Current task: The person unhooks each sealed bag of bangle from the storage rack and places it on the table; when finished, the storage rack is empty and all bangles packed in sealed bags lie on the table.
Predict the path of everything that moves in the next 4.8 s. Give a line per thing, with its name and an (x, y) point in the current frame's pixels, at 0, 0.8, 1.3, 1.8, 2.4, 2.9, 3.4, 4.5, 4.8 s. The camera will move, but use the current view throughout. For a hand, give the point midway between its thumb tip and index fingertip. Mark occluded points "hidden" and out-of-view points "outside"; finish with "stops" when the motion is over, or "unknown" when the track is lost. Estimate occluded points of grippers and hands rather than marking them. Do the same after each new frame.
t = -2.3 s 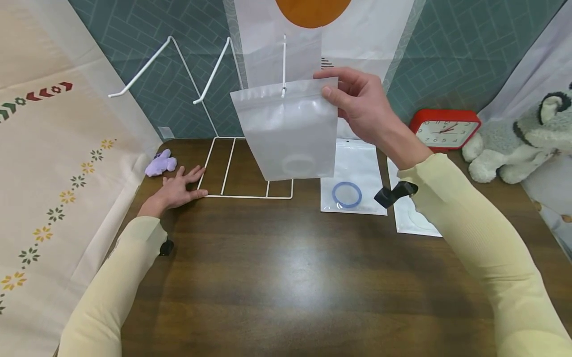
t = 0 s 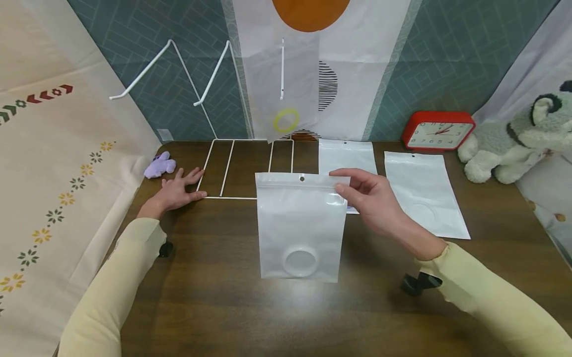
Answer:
sealed bag with grey bangle: (301, 227) (310, 251) (313, 265) (313, 271) stops
right hand: (330, 182) (331, 200) (332, 215) (329, 219) (328, 222) (328, 221) (327, 221) (354, 116) (351, 90)

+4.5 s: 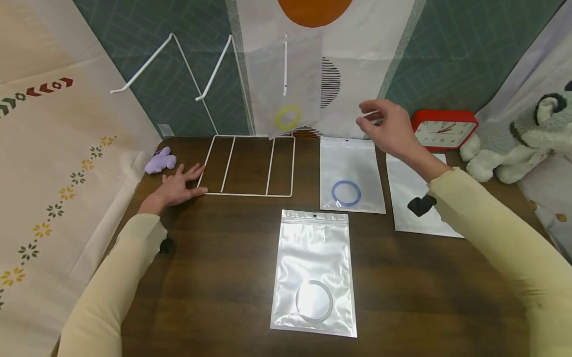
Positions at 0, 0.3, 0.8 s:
right hand: (357, 113) (354, 87) (334, 50)

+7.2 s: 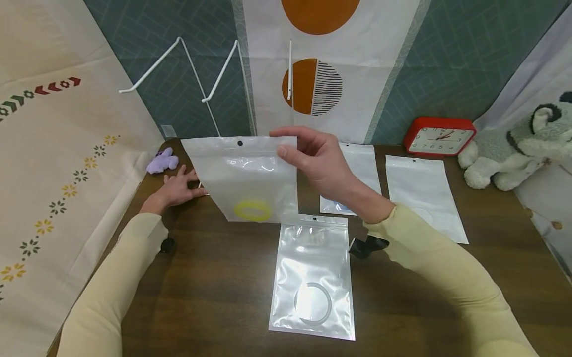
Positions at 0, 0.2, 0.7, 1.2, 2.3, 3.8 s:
sealed bag with yellow bangle: (247, 181) (233, 191) (207, 229) (215, 244) (229, 254) (229, 255)
right hand: (272, 142) (257, 156) (231, 201) (241, 197) (250, 205) (258, 203)

